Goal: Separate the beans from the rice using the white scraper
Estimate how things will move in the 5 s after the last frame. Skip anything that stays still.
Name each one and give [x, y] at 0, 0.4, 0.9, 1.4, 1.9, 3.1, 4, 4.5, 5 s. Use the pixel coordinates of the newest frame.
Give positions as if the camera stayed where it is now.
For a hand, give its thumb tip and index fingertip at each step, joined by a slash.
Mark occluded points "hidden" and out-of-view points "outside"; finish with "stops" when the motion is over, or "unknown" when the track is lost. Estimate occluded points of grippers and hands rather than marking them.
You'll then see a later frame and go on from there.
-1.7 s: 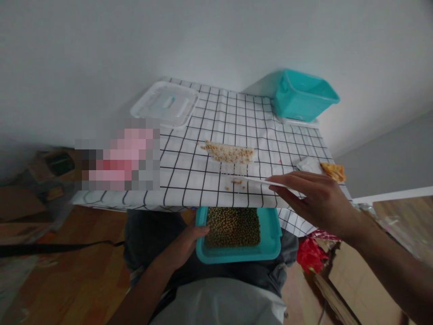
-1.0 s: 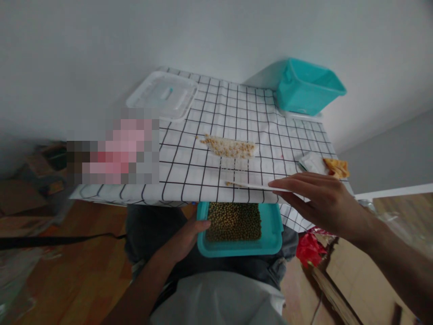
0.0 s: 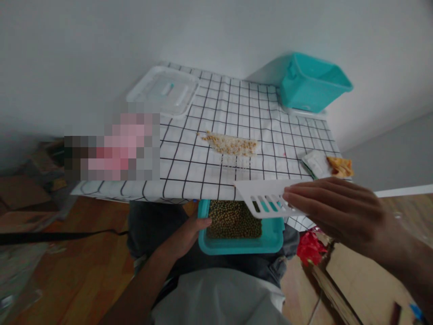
white slotted scraper: [274, 199] [271, 204] [282, 209] [270, 185] [269, 205] [241, 160] [253, 127] [255, 126] [256, 135]
shallow teal tray of beans: [241, 225] [241, 225] [242, 225] [245, 226] [243, 226] [245, 236] stops
left hand: [210, 220]/[221, 206] [211, 220]/[222, 205] [211, 220]/[221, 206] [215, 222]/[224, 206] [213, 221]/[224, 208] [213, 232]/[224, 205] [214, 228]/[227, 211] stops
right hand: [309, 216]/[289, 203] [307, 222]/[286, 210] [323, 232]/[299, 216] [301, 201]/[283, 188] [302, 223]/[281, 212] [264, 170]/[251, 161] [265, 120]/[269, 128] [265, 119]/[266, 124] [268, 131]/[269, 136]

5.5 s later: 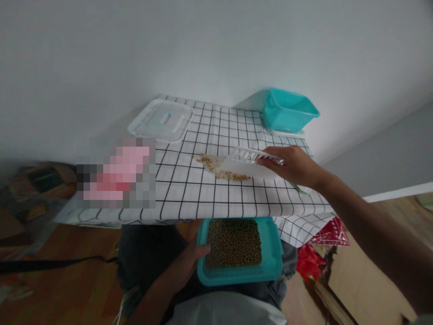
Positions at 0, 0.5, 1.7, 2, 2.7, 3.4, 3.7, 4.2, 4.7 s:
white slotted scraper: [250, 162] [252, 169] [254, 179] [253, 173] [264, 189] [274, 205] [287, 210] [286, 205] [286, 185]
shallow teal tray of beans: [239, 249] [240, 247] [245, 246] [246, 247] [247, 247] [246, 246] stops
left hand: [211, 245]/[218, 225] [211, 244]/[219, 227] [216, 243]/[224, 228] [217, 243]/[225, 225] [220, 242]/[227, 225] [218, 243]/[227, 230] stops
right hand: [263, 161]/[261, 162] [265, 168]/[261, 167] [266, 181]/[261, 178] [267, 176]/[261, 174] [277, 192]/[270, 185] [286, 209]/[284, 207] [302, 215]/[297, 211] [302, 209]/[298, 204] [301, 190]/[298, 184]

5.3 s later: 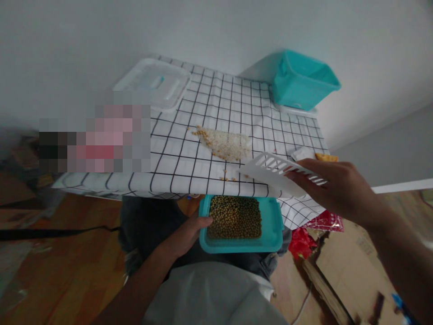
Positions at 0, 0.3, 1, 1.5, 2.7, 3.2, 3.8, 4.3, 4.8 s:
white slotted scraper: [280, 173] [277, 180] [285, 188] [275, 180] [251, 176] [264, 193] [252, 141] [255, 141] [249, 140]
shallow teal tray of beans: [241, 223] [243, 224] [245, 221] [241, 219] [230, 219] [231, 218] [224, 226] [223, 228] [220, 228]
left hand: [212, 219]/[224, 207] [213, 220]/[225, 210] [217, 216]/[225, 199] [213, 214]/[222, 197] [200, 217]/[211, 201] [203, 215]/[214, 201] [190, 226]/[203, 205] [185, 230]/[201, 211] [188, 220]/[198, 203]
right hand: [293, 177]/[291, 174] [291, 184]/[290, 181] [300, 195]/[294, 188] [289, 185]/[287, 181] [264, 180]/[260, 175] [278, 203]/[267, 193] [266, 136]/[263, 141] [268, 135]/[268, 140] [262, 138]/[260, 141]

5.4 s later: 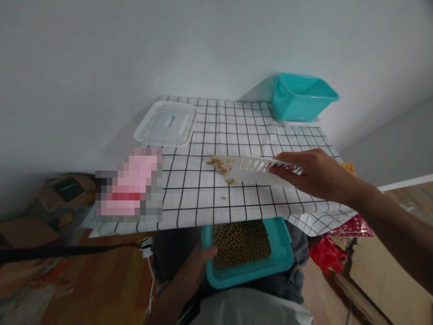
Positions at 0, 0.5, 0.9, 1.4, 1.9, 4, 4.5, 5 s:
white slotted scraper: [264, 172] [257, 179] [255, 183] [247, 201] [252, 209] [250, 238] [263, 205] [277, 157]
shallow teal tray of beans: [247, 249] [244, 248] [242, 248] [241, 248] [242, 249] [238, 249] [243, 251] [246, 253]
left hand: [217, 245]/[219, 224] [214, 244]/[219, 225] [213, 244]/[221, 229] [212, 244]/[221, 233] [214, 243]/[224, 238] [209, 243]/[218, 229] [213, 247]/[220, 225] unknown
right hand: [277, 170]/[276, 170] [269, 181]/[268, 179] [265, 185]/[265, 183] [259, 209]/[253, 201] [269, 220]/[257, 210] [291, 255]/[269, 251] [281, 209]/[269, 202] [290, 156]/[288, 156]

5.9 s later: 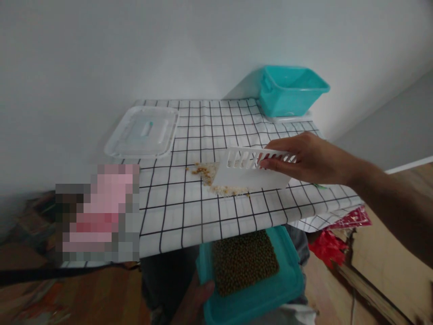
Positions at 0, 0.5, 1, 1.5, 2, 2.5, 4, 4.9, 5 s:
white slotted scraper: [254, 169] [253, 176] [253, 185] [250, 191] [248, 196] [253, 186] [254, 180] [209, 152] [206, 155]
shallow teal tray of beans: [250, 272] [247, 271] [246, 271] [249, 267] [250, 267] [248, 266] [223, 265] [225, 268] [225, 268]
left hand: [210, 277]/[212, 251] [209, 272]/[212, 250] [208, 273]/[215, 253] [214, 269]/[219, 245] [216, 269]/[222, 247] [213, 268]/[218, 244] [182, 262]/[197, 244] unknown
right hand: [270, 166]/[270, 167] [264, 174]/[266, 174] [264, 187]/[265, 184] [262, 193]/[264, 189] [258, 198]/[259, 194] [262, 190]/[276, 189] [262, 174]/[265, 173] [211, 141]/[221, 145] [210, 144]/[220, 148]

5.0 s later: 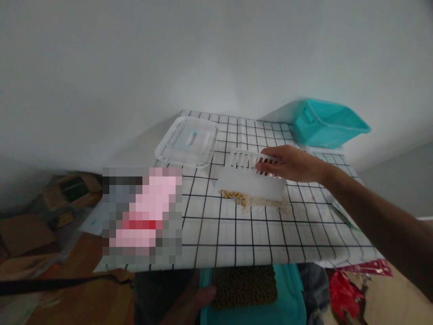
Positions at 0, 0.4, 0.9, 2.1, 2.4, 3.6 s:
white slotted scraper: [252, 176] [253, 183] [239, 193] [247, 220] [252, 222] hidden
shallow teal tray of beans: [250, 297] [251, 298] [246, 300] [248, 295] [248, 294] [272, 295]
right hand: [260, 168]/[264, 171] [263, 178]/[262, 179] [248, 188]/[245, 187] [256, 210]/[250, 206] [266, 212]/[252, 206] unknown

